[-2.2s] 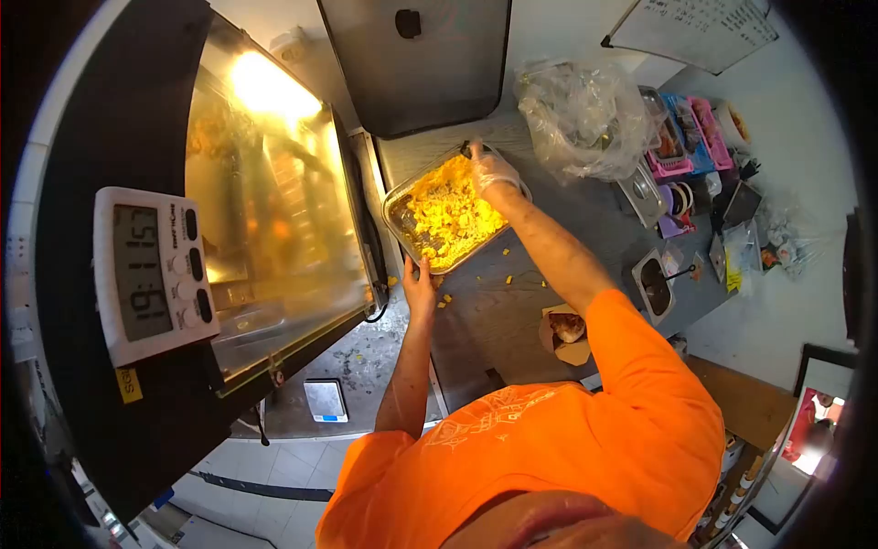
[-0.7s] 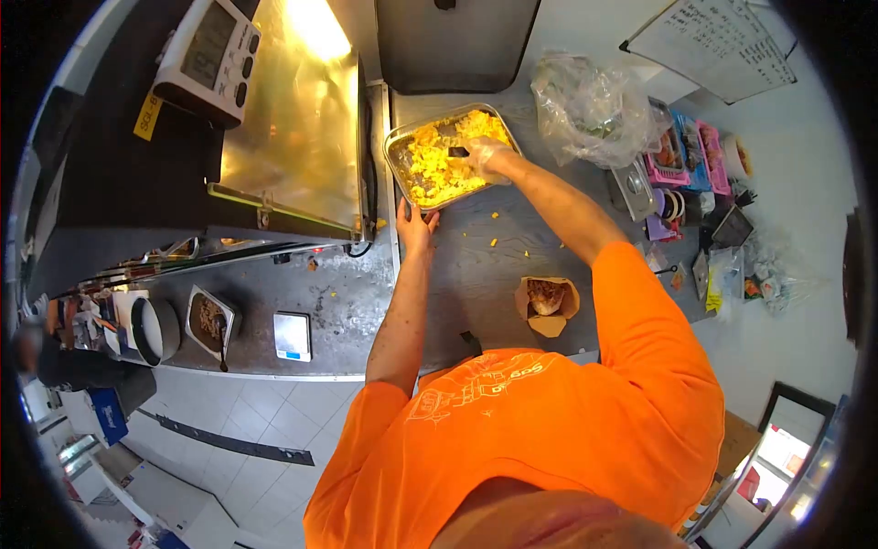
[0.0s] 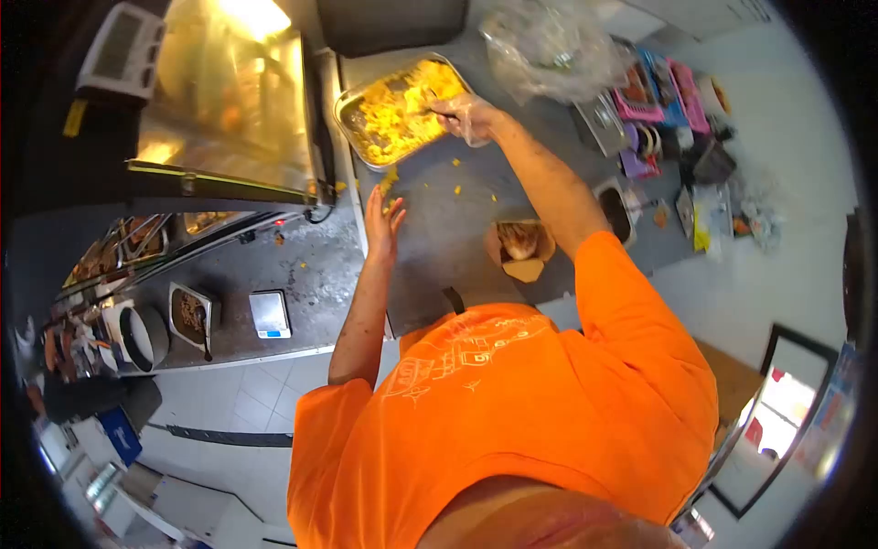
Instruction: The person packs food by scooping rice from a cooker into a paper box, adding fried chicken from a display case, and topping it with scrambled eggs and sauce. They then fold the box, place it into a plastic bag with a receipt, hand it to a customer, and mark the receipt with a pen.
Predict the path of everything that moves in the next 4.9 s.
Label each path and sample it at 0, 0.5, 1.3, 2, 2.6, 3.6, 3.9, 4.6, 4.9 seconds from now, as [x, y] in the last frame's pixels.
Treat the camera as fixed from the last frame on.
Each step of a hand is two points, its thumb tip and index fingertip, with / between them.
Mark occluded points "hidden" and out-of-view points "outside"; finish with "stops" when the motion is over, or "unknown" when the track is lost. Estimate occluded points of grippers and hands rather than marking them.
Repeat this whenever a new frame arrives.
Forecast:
black serving scoop: [428, 103] [537, 243] [513, 251] [527, 212] hidden hidden hidden hidden hidden
clear acrylic sign stand: hidden hidden hidden hidden hidden hidden [724, 506] [730, 467] [727, 473]
left hand: [375, 191]/[376, 185] [491, 257]/[492, 254] [493, 255]/[493, 255] [485, 261]/[483, 251] [434, 261]/[433, 252] [644, 470]/[649, 467] [685, 497]/[691, 493] [706, 477]/[719, 459] [704, 480]/[717, 464]
right hand: [433, 104]/[439, 114] [542, 250]/[546, 249] [521, 279]/[531, 255] [519, 250]/[515, 241] [455, 146]/[460, 137] [605, 499]/[606, 493] [625, 513]/[625, 509] [653, 520]/[652, 518] [657, 516]/[656, 513]

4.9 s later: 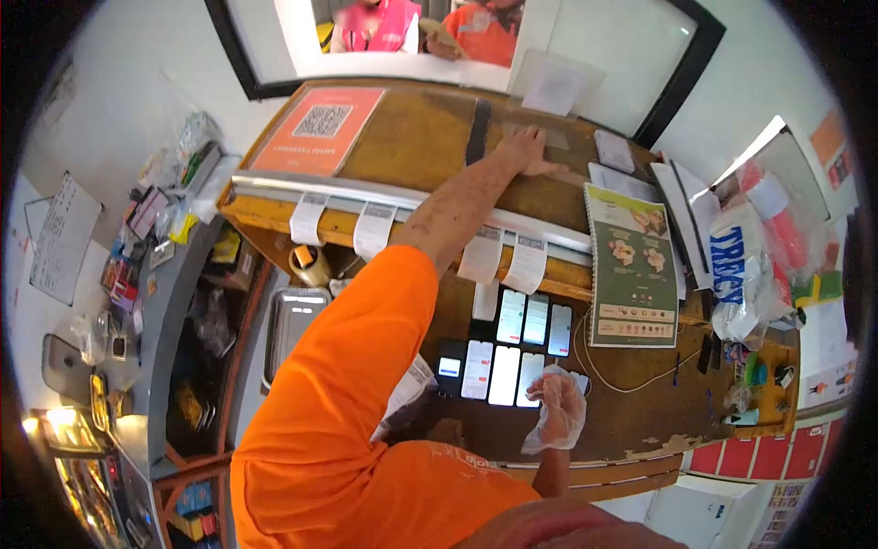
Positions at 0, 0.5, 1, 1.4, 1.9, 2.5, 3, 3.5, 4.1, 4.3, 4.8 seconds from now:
left hand: [564, 171]/[537, 132] [401, 262]/[384, 219] [381, 267]/[365, 217] [367, 280]/[351, 227] [355, 292]/[345, 256] [361, 295]/[353, 268] [375, 279]/[362, 263] [432, 297]/[414, 261] [477, 283]/[460, 238] [474, 277]/[456, 232] [386, 242]/[358, 217]
right hand: [551, 382]/[548, 378] [502, 371]/[497, 368] [408, 401]/[408, 397] [400, 412]/[403, 408] [399, 415]/[399, 411] [410, 417]/[412, 412] [453, 427]/[454, 419] [491, 421]/[490, 417] [523, 417]/[519, 412] stops

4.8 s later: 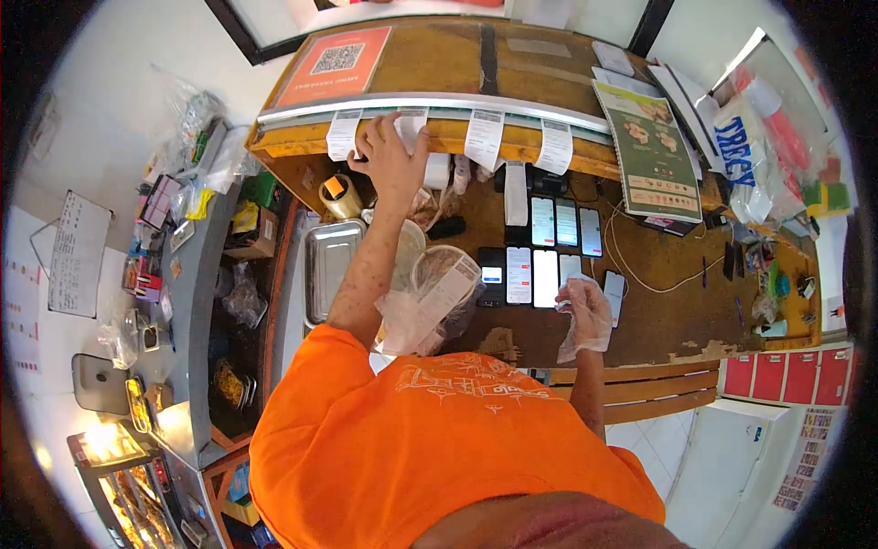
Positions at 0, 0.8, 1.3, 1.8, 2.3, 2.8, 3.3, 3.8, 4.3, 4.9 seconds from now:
white paper receipt: [410, 129] [422, 121] [453, 176] [448, 177] [477, 147] [490, 165] [340, 79] [370, 52] [375, 36] [370, 40]
white paper receipt: [484, 137] [484, 137] [484, 137] [484, 137] [484, 137] [504, 143] [330, 90] [364, 52] [370, 38] [368, 42]
left hand: [426, 133]/[396, 116] [428, 116]/[400, 88] [456, 168]/[461, 157] [452, 169]/[453, 156] [489, 144]/[435, 137] [486, 154]/[488, 156] [345, 57]/[348, 36] [365, 50]/[368, 31] [375, 40]/[365, 30] [378, 56]/[363, 51]
right hand: [573, 286]/[569, 282] [562, 287]/[556, 282] [572, 296]/[566, 294] [579, 297]/[573, 295] [570, 296]/[564, 292] [549, 295]/[545, 290] [465, 282]/[467, 279] [457, 322]/[462, 319] [460, 328]/[466, 324] [491, 313]/[494, 306]

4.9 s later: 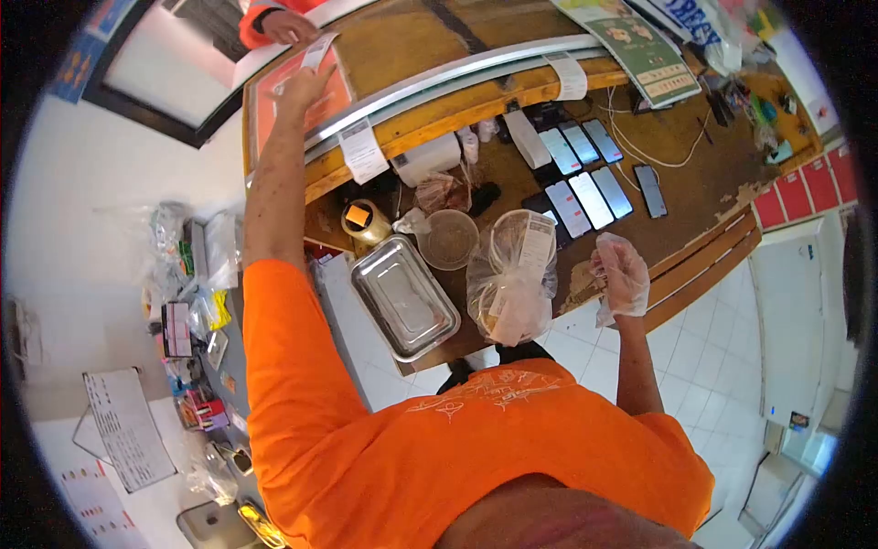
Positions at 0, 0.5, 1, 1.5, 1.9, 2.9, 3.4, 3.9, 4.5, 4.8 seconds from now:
small clear packet of greens: hidden hidden hidden hidden hidden [235, 501] [271, 508] stops
small clear sauce pouch: [228, 382] [228, 382] [228, 382] [228, 382] [228, 382] [228, 382] [228, 382] [228, 383] [242, 364] [241, 489]
left hand: [335, 67]/[311, 72] [281, 447]/[249, 431] [259, 505]/[264, 510] outside/[234, 545] [252, 539]/[252, 525] [219, 478]/[218, 478] [275, 540]/[275, 540] [263, 527]/[262, 527] [292, 513]/[305, 513] [289, 512]/[293, 506]
right hand: [601, 250]/[597, 243] [394, 345]/[395, 338] [236, 504]/[228, 493] [235, 527]/[236, 532] [212, 482]/[212, 483] [226, 498]/[223, 498] [279, 513]/[274, 511] [216, 397]/[215, 392] [229, 379]/[229, 373] [226, 495]/[226, 495]

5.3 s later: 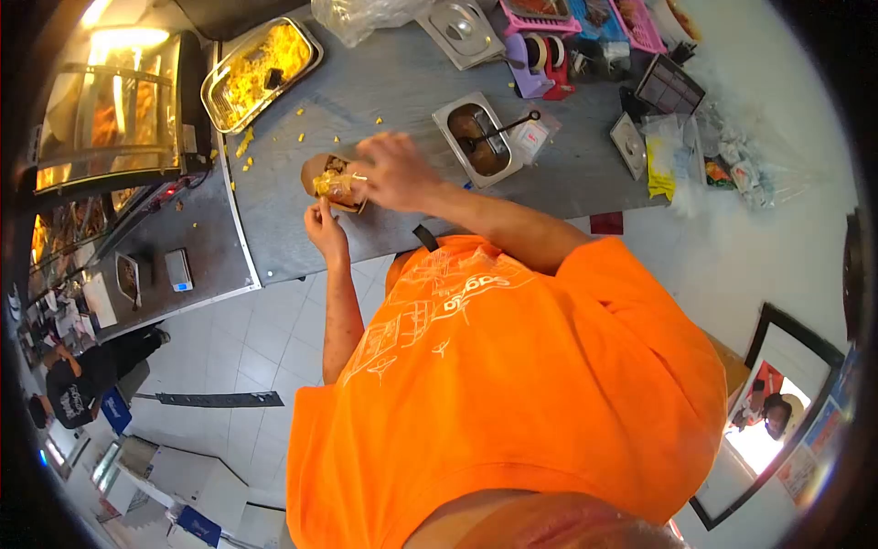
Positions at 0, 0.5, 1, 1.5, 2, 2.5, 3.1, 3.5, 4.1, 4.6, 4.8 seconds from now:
small clear sauce pouch: [346, 178] [370, 174] [399, 201] [472, 203] [464, 194] [434, 202] [461, 186] [460, 189] stops
black long-handled sauce ladle: [501, 130] [501, 130] [501, 130] [501, 130] [501, 130] [501, 130] [492, 145] [518, 144] [515, 149] [515, 141] [519, 143]
left hand: [324, 203]/[330, 206] [326, 186]/[321, 174] [392, 198]/[385, 190] [474, 207]/[479, 210] [466, 214]/[456, 216] [462, 201]/[449, 195] [485, 189]/[471, 180] [485, 189]/[471, 179] [484, 190]/[470, 180] stops
right hand: [358, 180]/[363, 170] [386, 171]/[387, 168] [403, 202]/[406, 197] [486, 212]/[487, 214] [488, 201]/[491, 198] [509, 146]/[509, 155] [516, 159]/[504, 155] [528, 131]/[521, 134] [524, 138]/[516, 144] [535, 123]/[528, 129] [539, 127]/[531, 133]

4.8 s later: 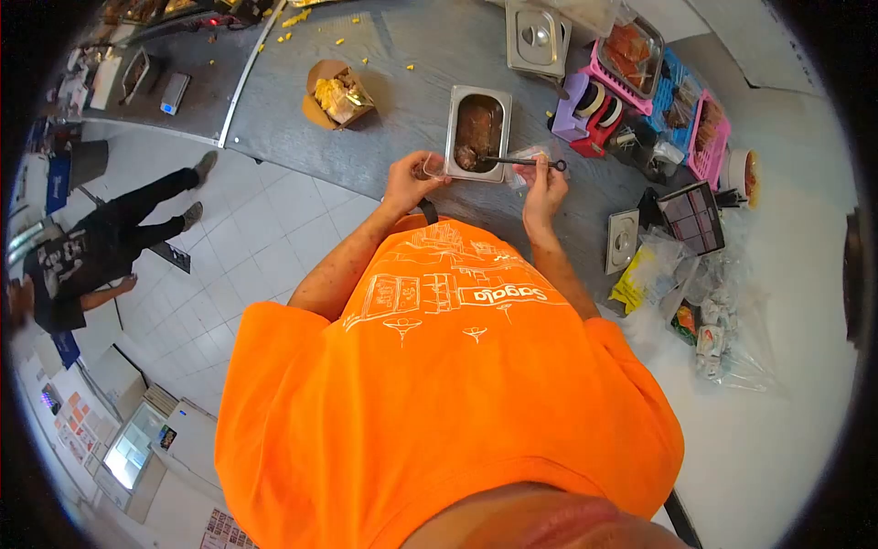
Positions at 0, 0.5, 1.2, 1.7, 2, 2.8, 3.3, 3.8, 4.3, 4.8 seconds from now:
small clear sauce pouch: [429, 166] [426, 161] [433, 171] [427, 168] [431, 154] [465, 136] [457, 133] [464, 137] [442, 149] [319, 105]
black long-handled sauce ladle: [514, 161] [515, 159] [489, 163] [507, 155] [539, 144] [504, 168] [549, 135] [480, 182] [480, 182] hidden
left hand: [448, 180]/[440, 163] [445, 174]/[430, 155] [447, 187]/[439, 164] [443, 185]/[434, 163] [446, 172]/[437, 151] [490, 148]/[470, 123] [477, 148]/[462, 121] [456, 129]/[459, 112] [428, 137]/[435, 133] [307, 99]/[312, 96]
right hand: [543, 158]/[532, 160] [553, 163]/[543, 163] [500, 162]/[496, 162] [543, 154]/[530, 153] [585, 150]/[573, 152] [499, 180]/[505, 178] [588, 144]/[574, 142] [483, 135]/[487, 127] [453, 145]/[454, 138] [327, 95]/[332, 92]

